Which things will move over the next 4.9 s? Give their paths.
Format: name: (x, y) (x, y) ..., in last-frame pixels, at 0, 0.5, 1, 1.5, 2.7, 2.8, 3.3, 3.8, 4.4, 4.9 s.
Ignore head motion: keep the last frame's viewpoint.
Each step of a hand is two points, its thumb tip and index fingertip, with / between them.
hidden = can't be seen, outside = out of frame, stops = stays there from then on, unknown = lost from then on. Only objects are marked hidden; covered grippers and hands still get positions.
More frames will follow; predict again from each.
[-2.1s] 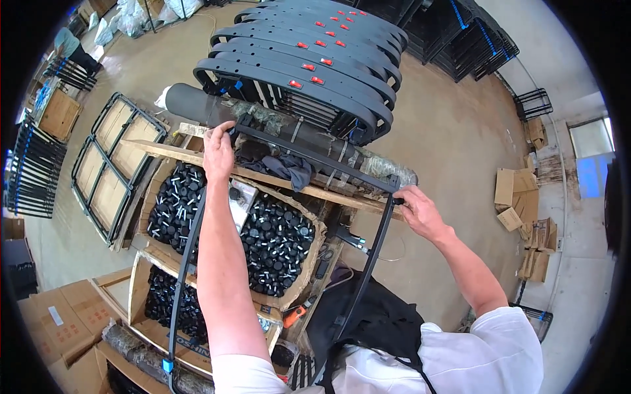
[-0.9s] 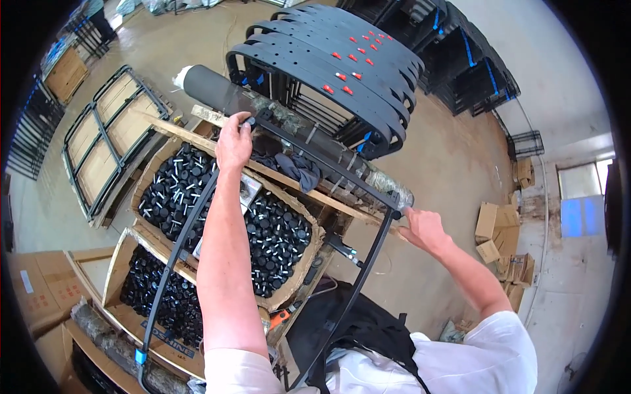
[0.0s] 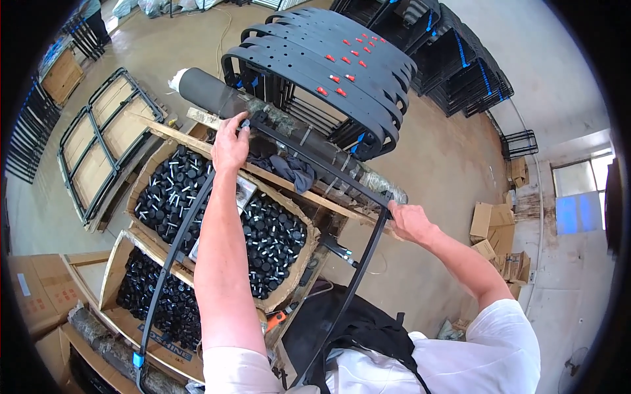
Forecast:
black tubular metal frame with blue clips: (261, 264) (258, 267) (256, 261) (251, 264) (248, 288) (250, 285) (247, 285) (245, 286) (239, 282) (237, 299)
black threaded leveling foot: hidden hidden hidden hidden hidden hidden hidden hidden (175, 201) (170, 239)
left hand: (248, 129)/(245, 117) (251, 131)/(240, 110) (215, 129)/(190, 123) (207, 126)/(190, 126) (260, 120)/(251, 119) (257, 119)/(252, 120) (200, 149)/(195, 151) (183, 216)/(174, 206) (182, 211)/(177, 201) (184, 244)/(174, 235)
right hand: (392, 222)/(399, 219) (384, 216)/(400, 218) (385, 214)/(400, 221) (385, 217)/(400, 223) (387, 213)/(399, 212) (389, 209)/(400, 215) (391, 224)/(405, 217) (390, 213)/(402, 215) (388, 210)/(399, 209) (322, 227)/(320, 212)

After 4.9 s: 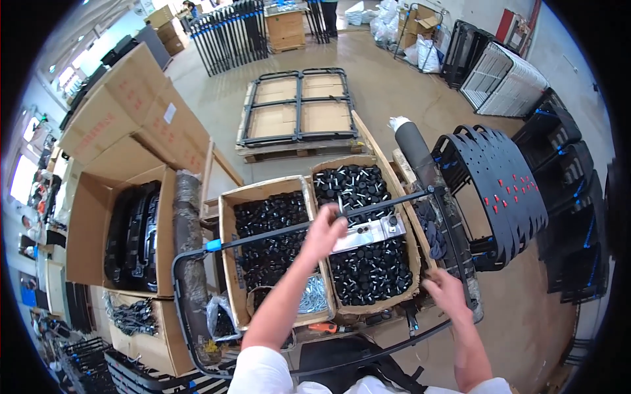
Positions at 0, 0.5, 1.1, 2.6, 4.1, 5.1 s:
black tubular metal frame with blue clips: (330, 286) (330, 286) (328, 294) (314, 286) (313, 287) (314, 274)
black threaded leveling foot: (338, 210) (329, 326) (349, 357) (347, 359) (359, 351) (358, 349)
black threaded leveling foot: hidden (359, 279) (398, 357) (308, 209) (312, 207) (315, 200)
left hand: (345, 221)/(342, 211) (329, 325)/(333, 320) (347, 362)/(351, 352) (347, 365)/(352, 357) (360, 358)/(360, 347) (361, 358)/(356, 345)
right hand: (429, 285)/(433, 276) (363, 292)/(359, 277) (395, 362)/(399, 356) (314, 211)/(302, 206) (303, 210)/(316, 196) (324, 201)/(323, 194)

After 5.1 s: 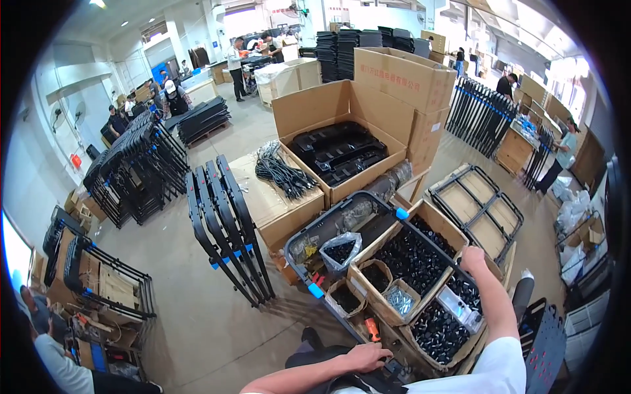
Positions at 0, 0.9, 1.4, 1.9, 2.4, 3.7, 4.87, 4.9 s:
black tubular metal frame with blue clips: (406, 297) (404, 298) (405, 302) (405, 297) (404, 297) (404, 304) (383, 283) (377, 282)
left hand: (381, 365)/(389, 355) (383, 363)/(388, 355) (374, 362)/(387, 357) (385, 365)/(389, 360) (378, 363)/(387, 354) (376, 363)/(387, 356) (311, 207)/(309, 208) (301, 201)/(300, 202)
right hand: (465, 264)/(467, 261) (462, 265)/(464, 262) (464, 265)/(465, 263) (461, 266)/(463, 263) (454, 264)/(464, 261) (464, 266)/(465, 263) (386, 364)/(394, 358) (384, 365)/(393, 358)

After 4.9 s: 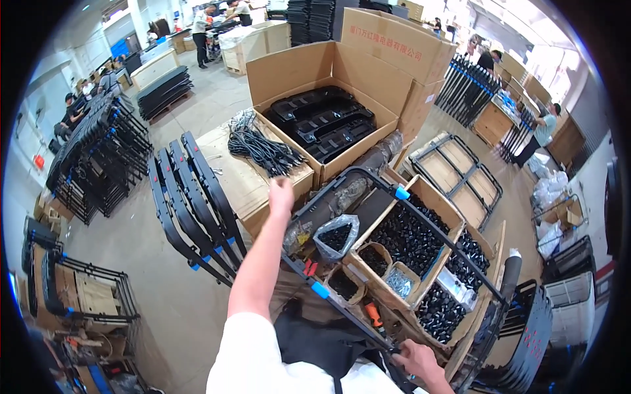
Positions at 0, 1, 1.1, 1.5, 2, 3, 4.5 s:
black tubular metal frame with blue clips: (402, 286) (381, 254) (382, 257) (385, 265) (381, 267) (372, 278) (372, 278)
black power cable with white connectors: hidden (236, 95) (233, 87) (209, 39) (305, 138) (362, 283) (344, 268)
left hand: (296, 182)/(293, 182) (235, 86)/(236, 93) (228, 73)/(230, 81) (218, 48)/(214, 46) (307, 149)/(313, 148) (352, 294)/(348, 289) (329, 288)/(330, 307)
right hand: (398, 358)/(406, 350) (402, 368)/(411, 359) (402, 374)/(409, 365) (402, 372)/(409, 368) (412, 363)/(412, 365) (399, 354)/(416, 349) (389, 209)/(379, 207)

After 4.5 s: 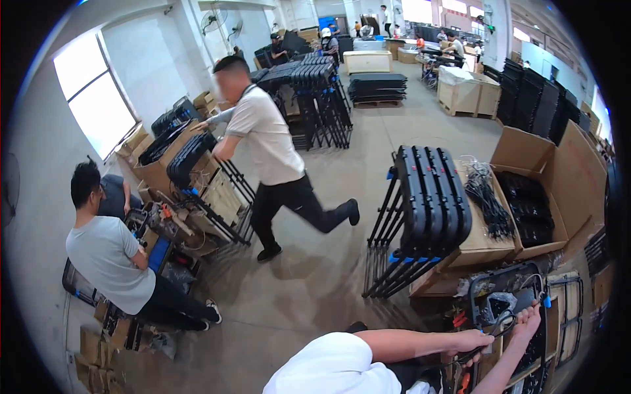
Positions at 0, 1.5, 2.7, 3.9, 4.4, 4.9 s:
black power cable with white connectors: (498, 330) (484, 321) (433, 285) (433, 281) (442, 296) (439, 317)
left hand: (492, 337)/(481, 352) (442, 330)/(446, 318) (430, 256)/(426, 266) (436, 276)/(433, 283) (443, 290)/(448, 295) (444, 312)/(446, 316)
right hand: (540, 304)/(536, 299) (571, 269)/(572, 258) (435, 306)/(438, 293) (440, 281)/(437, 281) (445, 300)/(441, 300) (440, 316)/(434, 320)

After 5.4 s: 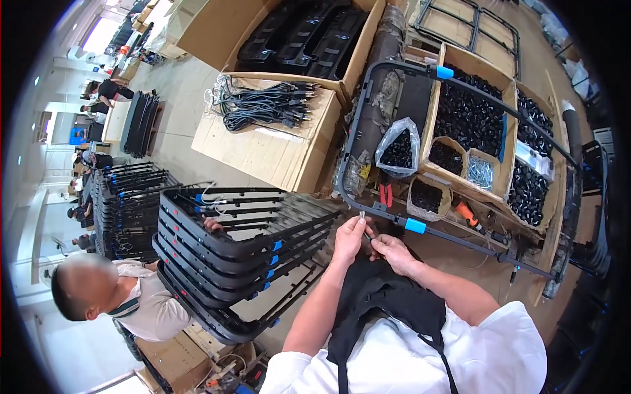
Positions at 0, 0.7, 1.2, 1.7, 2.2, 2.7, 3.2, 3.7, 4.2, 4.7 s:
black power cable with white connectors: (370, 234) (369, 232) (365, 227) (368, 221) (367, 217) (358, 214) (360, 210) (375, 186) (368, 172) (374, 173)
left hand: (364, 220)/(370, 221) (366, 214)/(369, 219) (347, 222)/(346, 214) (364, 240)/(366, 246) (359, 235)/(364, 240) (350, 236)/(357, 237) (350, 235)/(356, 233) (364, 212)/(371, 211) stops
right hand: (373, 241)/(372, 250) (368, 237)/(367, 243) (373, 216)/(367, 221) (385, 210)/(392, 210) (378, 184)/(378, 191) (368, 177)/(372, 186) (376, 170)/(375, 178) (390, 154)/(395, 155) (365, 155)/(371, 160) (400, 157)/(396, 154)

